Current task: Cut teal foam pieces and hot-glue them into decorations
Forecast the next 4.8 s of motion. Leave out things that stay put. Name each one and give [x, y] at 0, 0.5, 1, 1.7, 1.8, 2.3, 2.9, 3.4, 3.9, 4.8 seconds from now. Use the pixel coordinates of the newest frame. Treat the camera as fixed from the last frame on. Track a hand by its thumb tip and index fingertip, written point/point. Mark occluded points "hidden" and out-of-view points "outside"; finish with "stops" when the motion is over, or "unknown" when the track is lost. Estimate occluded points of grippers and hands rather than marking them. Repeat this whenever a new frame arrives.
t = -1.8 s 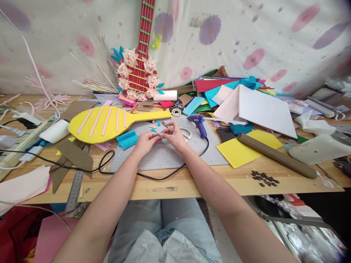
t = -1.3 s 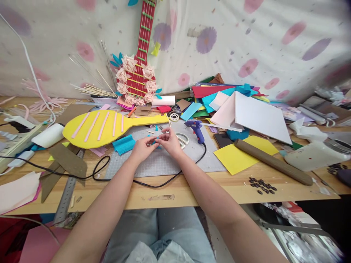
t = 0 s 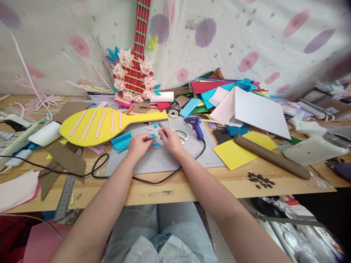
white-handled scissors: [179, 134] [179, 134] [171, 134] [173, 128] [168, 133] [160, 139] stops
small teal-wrapped stick: [153, 137] [147, 132] [144, 131] [146, 130] [146, 130] [147, 131] [147, 132] stops
left hand: [155, 140]/[153, 138] [148, 133]/[150, 134] [146, 131]/[148, 131] [147, 129]/[146, 132] [147, 129]/[146, 131] [149, 130]/[148, 133] [147, 129]/[148, 134] [148, 130]/[148, 135] stops
right hand: [159, 131]/[159, 136] [173, 124]/[172, 130] [174, 135]/[176, 131] [170, 134]/[175, 129] [162, 137]/[169, 132] [154, 144]/[162, 142] [156, 141]/[165, 142] [154, 146]/[163, 143] [156, 145]/[164, 142] [156, 143]/[165, 144]

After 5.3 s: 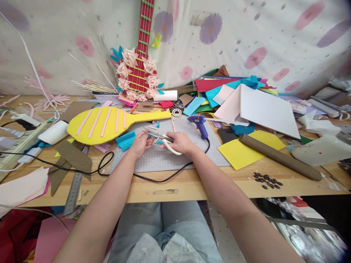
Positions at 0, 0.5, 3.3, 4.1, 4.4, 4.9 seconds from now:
white-handled scissors: [166, 140] [166, 140] [174, 131] [174, 131] [171, 129] [181, 132]
small teal-wrapped stick: [149, 135] [150, 137] [133, 126] [104, 140] [125, 135] [158, 131]
left hand: [153, 133]/[150, 137] [153, 136]/[150, 140] [148, 126]/[140, 129] [111, 145]/[105, 139] [129, 139]/[122, 141] [156, 141]/[159, 134]
right hand: [160, 146]/[168, 144] [160, 148]/[168, 144] [177, 134]/[179, 130] [177, 129]/[179, 123] [171, 128]/[170, 131] [159, 139]/[159, 140]

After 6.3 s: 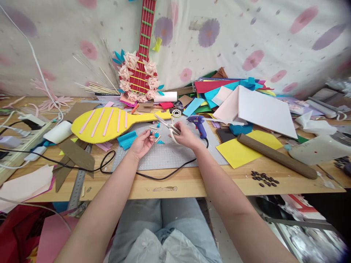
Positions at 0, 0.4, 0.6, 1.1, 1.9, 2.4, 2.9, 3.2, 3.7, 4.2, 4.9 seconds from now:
white-handled scissors: [171, 129] [163, 138] [163, 138] [163, 137] [163, 138] [169, 132] [168, 135] [168, 138] [168, 137] [177, 127] [183, 126]
small teal-wrapped stick: [154, 134] [153, 134] [153, 134] [153, 134] [153, 135] [154, 134] [154, 134] [152, 133] [152, 133] [156, 135] [171, 133]
left hand: [150, 132]/[151, 131] [150, 133]/[148, 130] [151, 133]/[149, 129] [150, 133]/[150, 130] [151, 131]/[150, 130] [150, 131]/[150, 130] [150, 133]/[149, 130] [150, 134]/[149, 130] [150, 134]/[150, 130] [155, 131]/[153, 134] [172, 132]/[165, 130]
right hand: [170, 134]/[173, 129] [159, 144]/[164, 137] [159, 145]/[164, 138] [161, 142]/[167, 138] [161, 142]/[167, 138] [166, 135]/[172, 134] [165, 139]/[170, 135] [164, 143]/[169, 137] [165, 141]/[171, 138] [178, 131]/[181, 131] [185, 132]/[188, 126]

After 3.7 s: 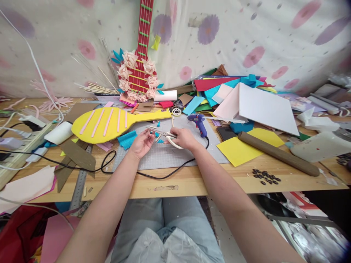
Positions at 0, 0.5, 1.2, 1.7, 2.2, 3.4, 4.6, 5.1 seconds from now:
white-handled scissors: [168, 137] [177, 126] [183, 125] [185, 130] stops
teal paper sheet: [127, 140] [127, 140] [127, 140] [127, 140] [127, 140] [135, 138] [137, 135] [146, 150]
small teal-wrapped stick: [152, 132] [156, 134] [171, 133] [169, 131] [169, 130] hidden hidden [173, 132]
left hand: [150, 133]/[150, 129] [155, 130]/[153, 134] [172, 131]/[165, 129] [145, 130]/[144, 131] [159, 140]/[157, 138] [140, 132]/[139, 135] [135, 129]/[138, 126] [154, 136]/[153, 133]
right hand: [165, 140]/[171, 138] [178, 130]/[181, 130] [186, 131]/[188, 125] [172, 133]/[173, 130] [170, 128]/[172, 131] [157, 134]/[156, 128] [167, 127]/[167, 132] [149, 148]/[149, 135]

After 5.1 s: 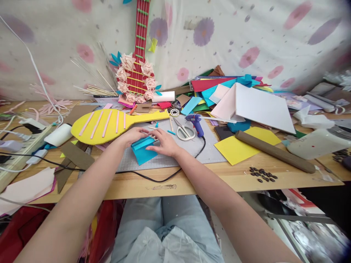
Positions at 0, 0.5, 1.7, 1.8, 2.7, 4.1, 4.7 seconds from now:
teal paper sheet: [144, 150] [148, 148] [150, 151] [150, 151] [150, 151] [148, 143] [155, 156]
short wooden stick: hidden hidden [151, 134] [151, 135] [153, 133] [155, 135] [157, 130]
left hand: [152, 136]/[151, 133] [143, 122]/[148, 126] [149, 134]/[148, 131] [152, 136]/[152, 133] [145, 131]/[146, 132] [139, 129]/[136, 131] [152, 138]/[151, 137]
right hand: [147, 148]/[147, 136] [152, 138]/[152, 138] [157, 135]/[154, 135] [155, 136]/[153, 136] [155, 136]/[157, 138] [158, 139]/[159, 139] [160, 128]/[161, 128]

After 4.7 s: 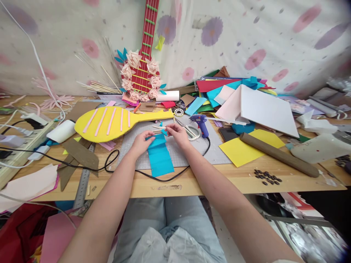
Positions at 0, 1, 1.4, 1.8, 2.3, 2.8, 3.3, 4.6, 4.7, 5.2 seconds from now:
blue hot glue gun: [201, 123] [201, 123] [201, 123] [201, 120] [172, 130] [171, 132] [171, 131] [175, 128] [175, 128] [173, 130]
short wooden stick: [163, 129] [160, 134] [144, 127] [148, 130] [148, 129] [148, 130] stops
left hand: [157, 137]/[156, 136] [160, 137]/[161, 136] [146, 130]/[147, 128] [152, 131]/[150, 131] [150, 129]/[149, 130] [150, 130]/[149, 132] stops
right hand: [166, 128]/[166, 128] [162, 135]/[161, 136] [184, 123]/[185, 129] [195, 123]/[200, 124] [168, 135]/[170, 141] [166, 136]/[171, 142] [166, 137]/[170, 139] [169, 132]/[174, 136] [169, 132]/[174, 136] [167, 136]/[173, 140]

